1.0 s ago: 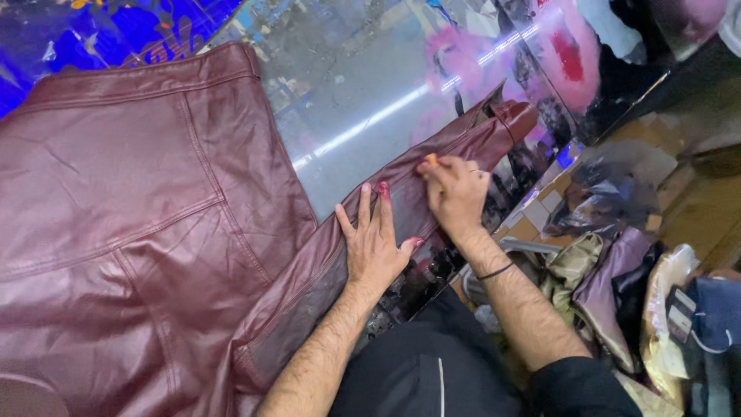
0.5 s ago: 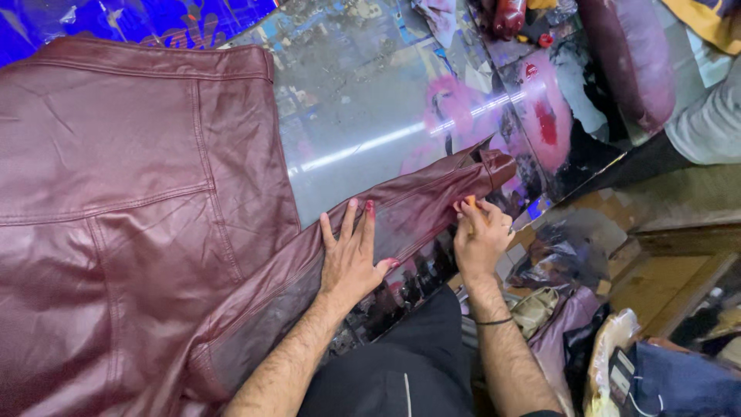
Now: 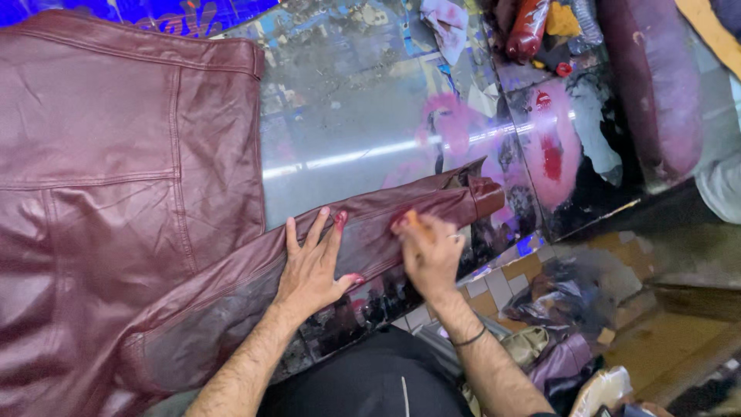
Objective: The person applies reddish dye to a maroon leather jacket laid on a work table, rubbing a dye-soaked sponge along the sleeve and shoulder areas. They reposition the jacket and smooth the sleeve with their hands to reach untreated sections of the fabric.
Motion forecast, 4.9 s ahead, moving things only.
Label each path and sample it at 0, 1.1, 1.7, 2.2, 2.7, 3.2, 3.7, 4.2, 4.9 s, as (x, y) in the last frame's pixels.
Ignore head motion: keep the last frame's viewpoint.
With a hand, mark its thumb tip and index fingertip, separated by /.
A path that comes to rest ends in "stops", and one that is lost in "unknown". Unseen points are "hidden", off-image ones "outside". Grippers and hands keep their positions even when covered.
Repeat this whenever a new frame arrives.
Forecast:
dye-stained orange sponge: (406, 220) (546, 89) (532, 131) (543, 161) (484, 238) (433, 251) (420, 272) (363, 242) (373, 225)
left hand: (359, 280)/(339, 213) (339, 275)/(313, 239) (330, 269)/(308, 237) unknown
right hand: (414, 231)/(413, 222) (537, 103)/(545, 88) (540, 140)/(536, 132) (549, 169)/(541, 162) (503, 243)/(507, 221) (452, 257)/(455, 229) (429, 278)/(439, 257) (363, 250)/(361, 239) (367, 236)/(366, 226)

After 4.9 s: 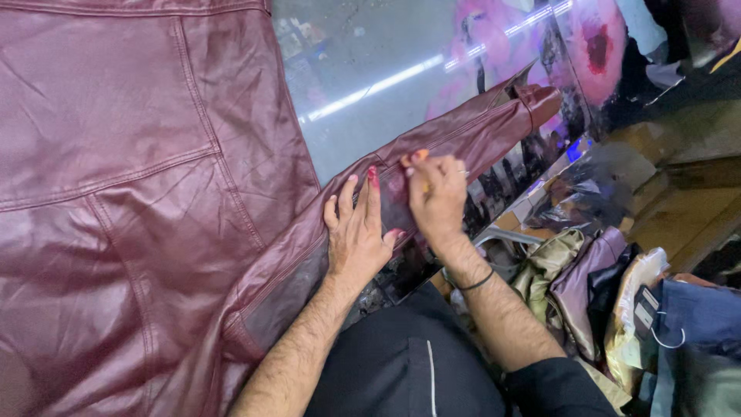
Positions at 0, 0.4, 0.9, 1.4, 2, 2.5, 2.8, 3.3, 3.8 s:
dye-stained orange sponge: (418, 160) (399, 176) (418, 163) (386, 176) (365, 198) (438, 160) (397, 178) (378, 205) (374, 208)
left hand: (397, 235)/(371, 172) (396, 233)/(370, 174) (371, 243)/(349, 193) (371, 245)/(341, 192) (365, 245)/(338, 192) (376, 244)/(345, 196) (374, 247)/(342, 206) (376, 251)/(343, 201) (376, 246)/(337, 192)
right hand: (413, 172)/(411, 162) (412, 181)/(405, 169) (403, 186)/(399, 174) (382, 195)/(377, 183) (380, 207)/(370, 194) (427, 179)/(422, 172) (398, 196)/(386, 190) (393, 219)/(374, 216) (397, 216)/(371, 215)

